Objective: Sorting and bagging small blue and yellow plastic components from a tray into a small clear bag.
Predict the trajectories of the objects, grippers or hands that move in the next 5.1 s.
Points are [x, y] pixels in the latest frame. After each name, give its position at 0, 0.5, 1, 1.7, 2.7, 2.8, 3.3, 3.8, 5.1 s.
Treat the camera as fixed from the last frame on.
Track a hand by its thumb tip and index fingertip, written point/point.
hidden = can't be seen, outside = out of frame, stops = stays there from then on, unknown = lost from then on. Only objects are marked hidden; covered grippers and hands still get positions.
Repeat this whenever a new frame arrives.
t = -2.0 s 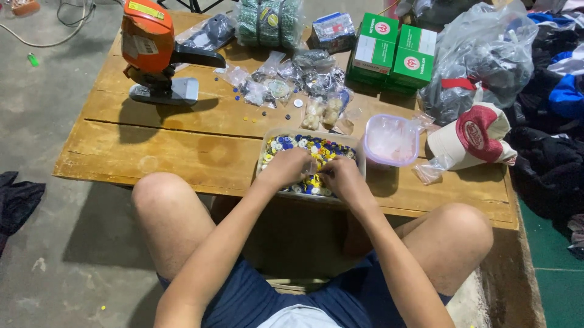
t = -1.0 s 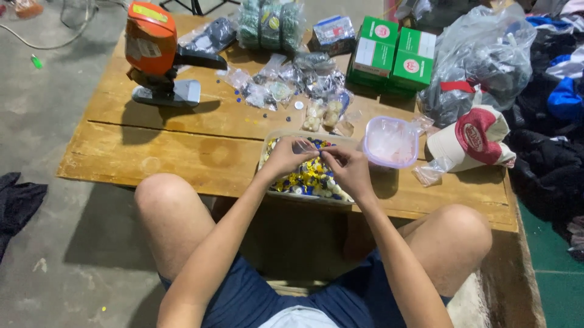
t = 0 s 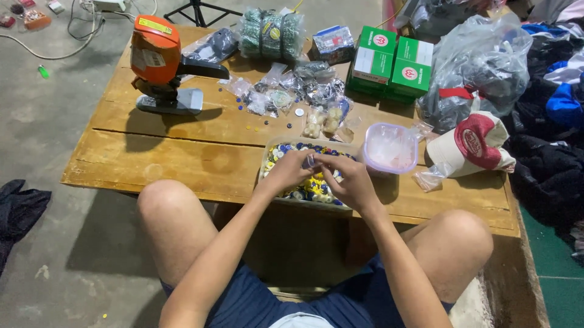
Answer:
small clear plastic bag: [308, 161] [291, 144] [275, 135] [290, 156] [291, 150] [292, 147] [298, 150] [299, 152] [312, 167]
small plastic button: hidden hidden hidden hidden [323, 161] [321, 158] [320, 158] [315, 154] hidden
left hand: [321, 172]/[321, 162] [304, 122]/[302, 133] [291, 131]/[285, 134] [290, 165]/[293, 153] [303, 156]/[299, 152] [306, 154]/[300, 150] [318, 159]/[313, 155] [319, 161]/[314, 158] [315, 176]/[321, 164]
right hand: [324, 165]/[312, 155] [331, 170]/[330, 165] [334, 172]/[331, 167] [330, 170]/[329, 166] [325, 166]/[323, 163] [321, 164]/[321, 160] [318, 161]/[320, 159] [316, 165]/[315, 154] [318, 170]/[313, 164]

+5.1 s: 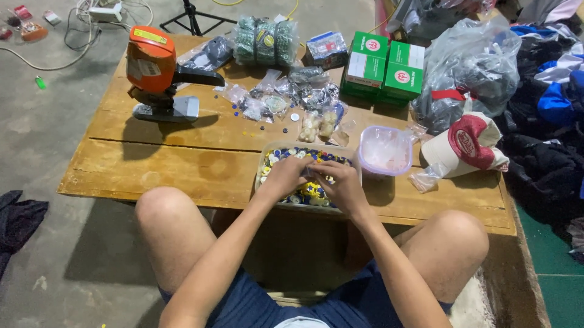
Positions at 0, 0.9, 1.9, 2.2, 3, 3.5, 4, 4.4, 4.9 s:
small clear plastic bag: [308, 170] [279, 149] [298, 162] [297, 160] [302, 166] [300, 161] [298, 156] stops
left hand: [311, 179]/[317, 167] [291, 153]/[288, 146] [298, 170]/[301, 165] [300, 168]/[301, 165] [299, 173]/[302, 171] [298, 169]/[300, 165] [315, 165]/[309, 158] stops
right hand: [313, 173]/[308, 167] [323, 180]/[322, 171] [327, 172]/[323, 167] [319, 173]/[319, 169] [319, 177]/[313, 170] [321, 172]/[318, 164] [315, 166]/[314, 155] [315, 160]/[316, 154] [318, 162]/[319, 155]

